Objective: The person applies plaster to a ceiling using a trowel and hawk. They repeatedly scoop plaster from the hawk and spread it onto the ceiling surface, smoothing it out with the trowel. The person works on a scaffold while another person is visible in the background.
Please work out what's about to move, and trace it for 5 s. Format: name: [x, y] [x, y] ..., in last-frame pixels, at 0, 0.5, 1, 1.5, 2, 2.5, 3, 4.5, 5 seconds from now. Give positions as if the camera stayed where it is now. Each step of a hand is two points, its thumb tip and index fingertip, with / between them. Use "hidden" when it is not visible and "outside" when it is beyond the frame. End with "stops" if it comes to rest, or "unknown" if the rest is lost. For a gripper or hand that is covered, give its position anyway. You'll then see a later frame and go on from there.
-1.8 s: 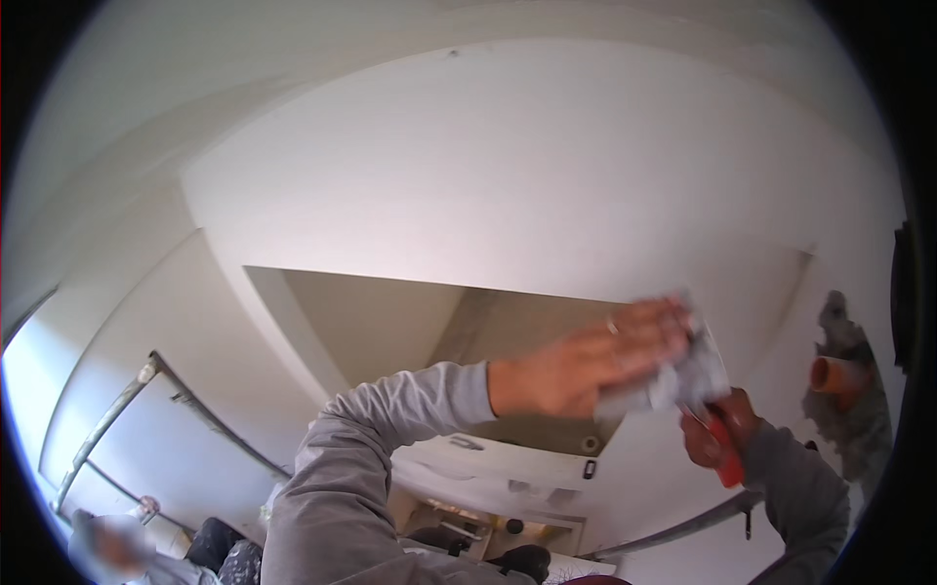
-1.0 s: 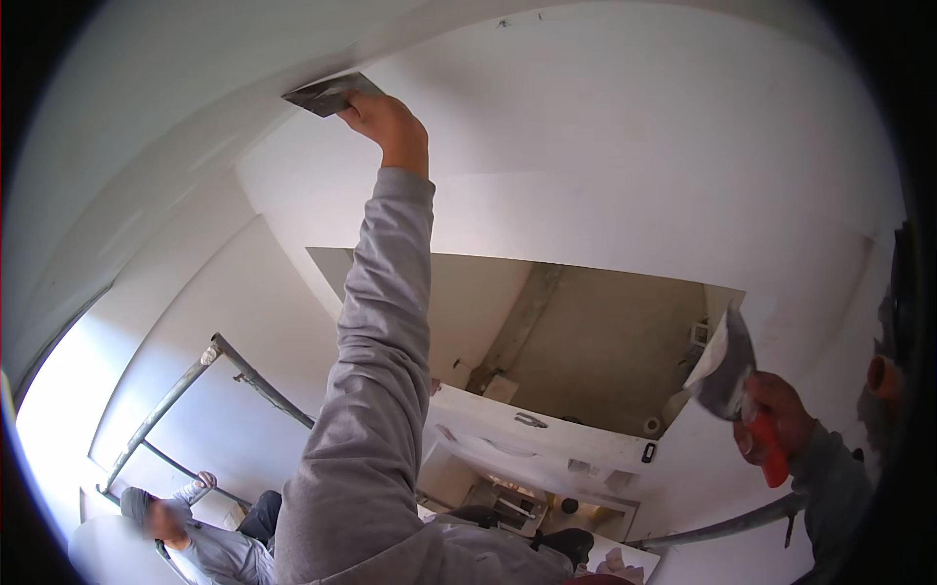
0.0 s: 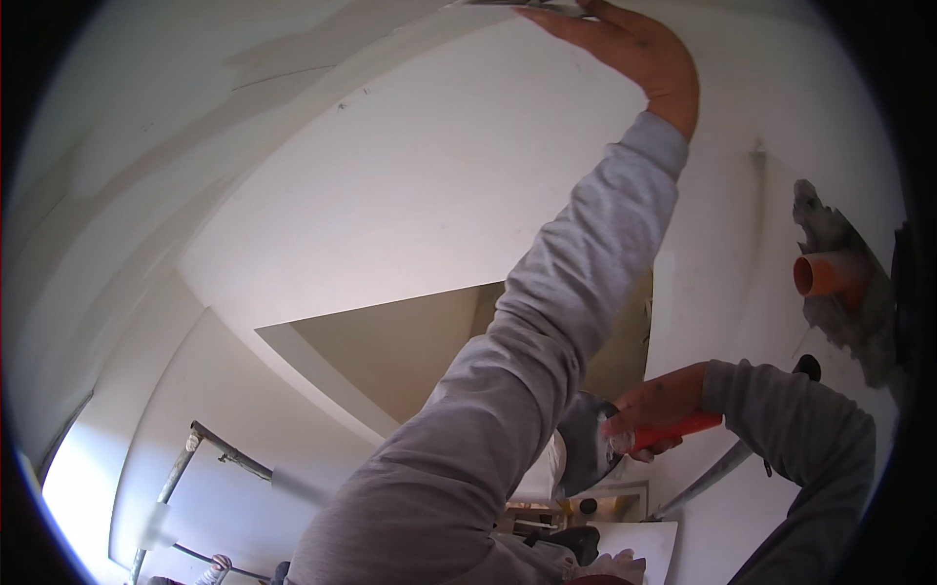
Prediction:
flat rectangular metal scraper: [527, 4] [596, 168] [504, 351] [236, 186] [403, 44] [518, 52] [442, 138] [447, 26] [473, 153]
putty knife with orange-red handle: [612, 439] [609, 421] [607, 370] [601, 370] [607, 408] [616, 408] stops
left hand: outside/[520, 0] [593, 256]/[596, 214] [485, 378]/[511, 332] [245, 177]/[239, 169] [455, 30]/[390, 48] [522, 51]/[530, 40] [443, 162]/[448, 148] [498, 14]/[441, 28] [647, 40]/[613, 18]
right hand: [605, 429]/[634, 453] [612, 403]/[635, 436] [617, 335]/[630, 388] [607, 349]/[625, 396] [610, 397]/[631, 423] [616, 400]/[640, 425] stops

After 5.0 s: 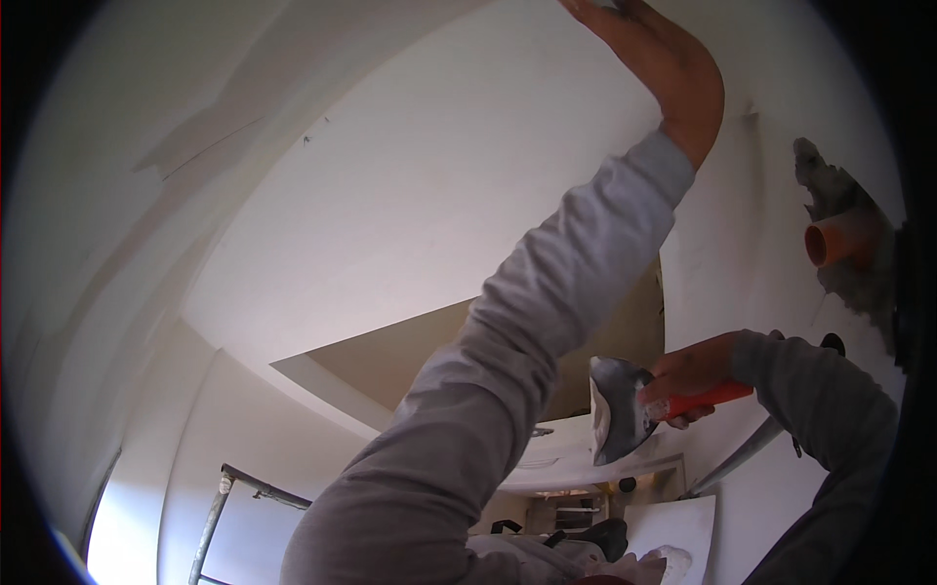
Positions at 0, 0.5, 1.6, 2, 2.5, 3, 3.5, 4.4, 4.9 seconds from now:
flat rectangular metal scraper: [460, 168] [507, 320] [574, 357] [426, 333] [245, 291] [204, 268] [224, 176] [293, 90] outside
putty knife with orange-red handle: [644, 408] [634, 352] [642, 342] [761, 257] [819, 265] [799, 267] [804, 254] [812, 274] [855, 278]
left hand: [627, 16]/outside [518, 338]/[506, 290] [543, 361]/[568, 354] [414, 351]/[421, 331] [262, 297]/[260, 286] [210, 264]/[202, 255] [276, 172]/[215, 202] [356, 86]/[269, 114] outside
right hand: [645, 398]/[669, 422] [645, 330]/[657, 378] [671, 347]/[618, 320] [791, 242]/[771, 224] [802, 286]/[809, 267] [791, 274]/[798, 252] [793, 275]/[797, 241] [808, 270]/[808, 271] [825, 262]/[829, 301]

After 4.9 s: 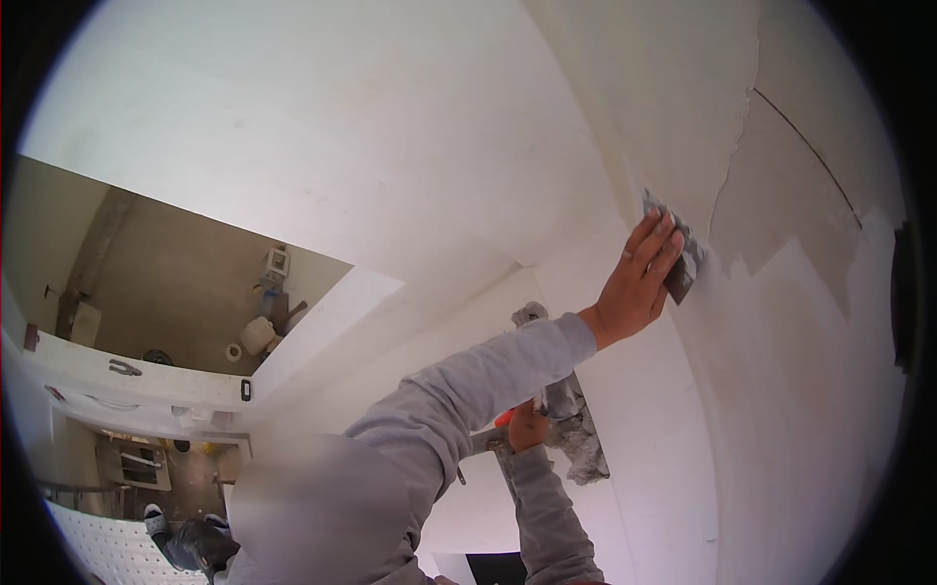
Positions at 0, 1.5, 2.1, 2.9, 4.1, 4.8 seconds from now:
flat rectangular metal scraper: [678, 246] [212, 131] hidden [669, 237] outside [683, 264]
putty knife with orange-red handle: [545, 405] [601, 449] [557, 451] [552, 444] stops
left hand: [653, 275]/[679, 232] [179, 195]/[205, 97] unknown
right hand: [526, 387]/[515, 406] [627, 424]/[594, 437] [578, 442]/[546, 432] [566, 438]/[545, 446] stops

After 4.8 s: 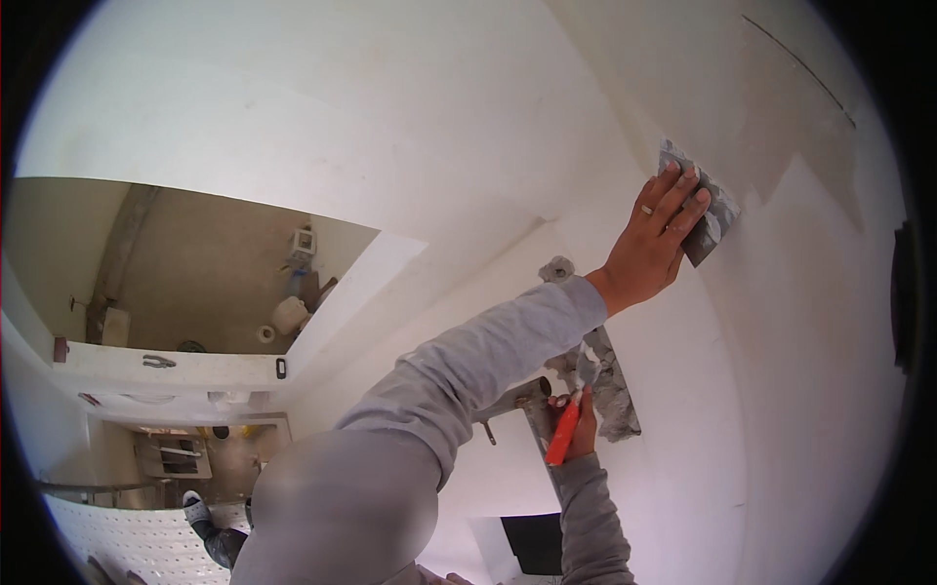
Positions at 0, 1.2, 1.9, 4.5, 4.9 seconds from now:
flat rectangular metal scraper: [698, 202] [416, 370] [432, 411] [223, 479] [222, 436]
putty knife with orange-red handle: [577, 398] [529, 413] [495, 437] hidden [593, 462]
left hand: [677, 239]/[706, 196] [393, 401]/[409, 387] [416, 392]/[422, 396] [224, 487]/[215, 489] [211, 436]/[205, 440]
right hand: [592, 390]/[574, 404] [543, 408]/[524, 423] [501, 444]/[500, 415] unknown

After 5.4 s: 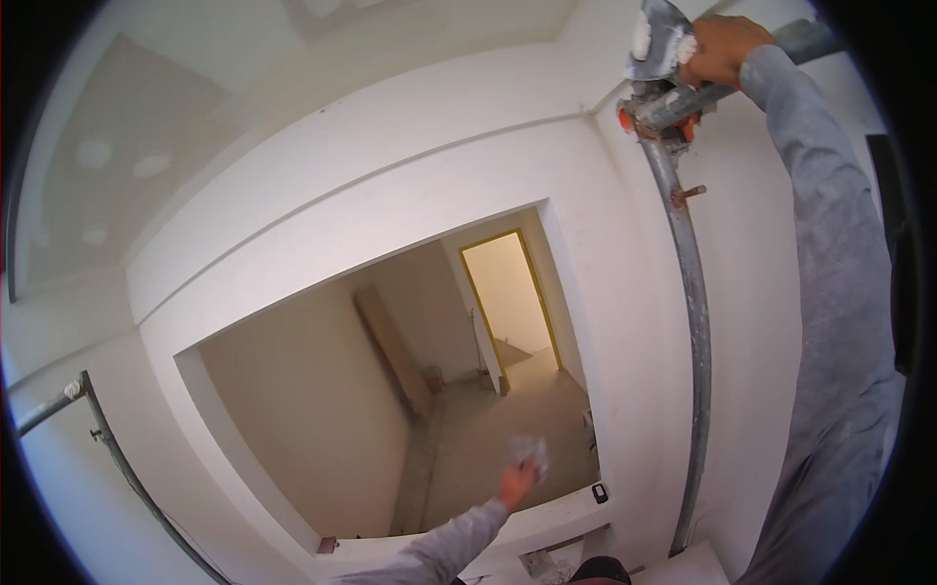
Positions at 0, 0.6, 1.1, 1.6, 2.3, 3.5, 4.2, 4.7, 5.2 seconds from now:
flat rectangular metal scraper: [529, 456] [669, 314] [690, 305] [685, 303] [684, 304] hidden hidden [652, 288] [661, 307]
putty knife with orange-red handle: [674, 47] [661, 46] [661, 18] outside outside outside outside outside outside
left hand: [529, 460]/[530, 475] [676, 315]/[691, 315] [690, 314]/[708, 320] stops
right hand: [694, 78]/[707, 60] [678, 78]/[699, 65] [678, 56]/[702, 44] outside outside outside outside outside outside

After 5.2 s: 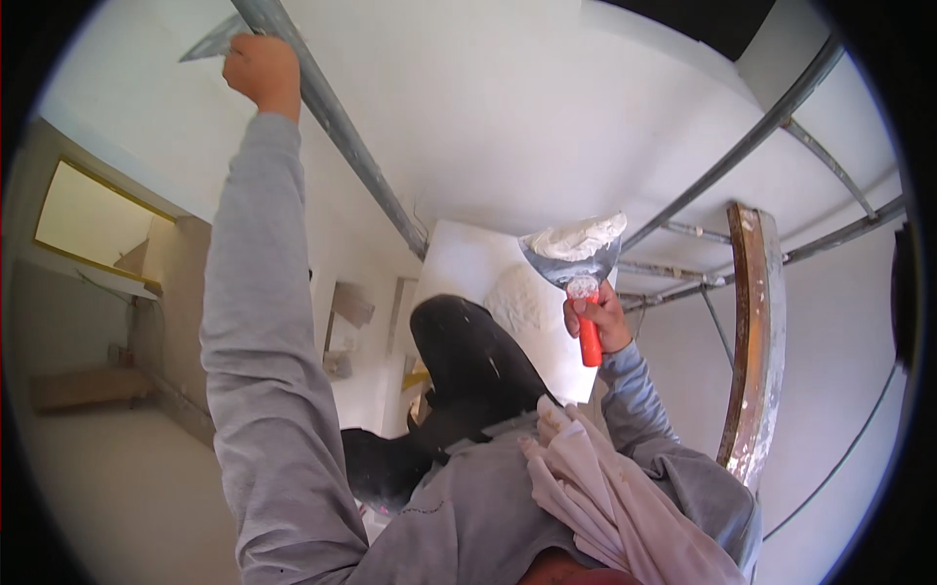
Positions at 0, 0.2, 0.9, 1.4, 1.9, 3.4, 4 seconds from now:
flat rectangular metal scraper: [220, 41] [218, 39] [354, 286] [295, 330] [316, 389] [269, 419] [303, 368]
putty knife with orange-red handle: [581, 278] [563, 247] [422, 260] [423, 281] [387, 346] [381, 414] [391, 452]
left hand: [259, 30]/[255, 39] [225, 58]/[222, 70] [338, 294]/[350, 283] [283, 362]/[289, 342] [341, 399]/[302, 358] [260, 398]/[281, 406] [300, 388]/[327, 397]
right hand: [577, 303]/[575, 290] [559, 273]/[555, 261] [431, 284]/[399, 255] [432, 290]/[419, 287] [391, 329]/[381, 347] [379, 392]/[395, 416] [388, 430]/[418, 453]

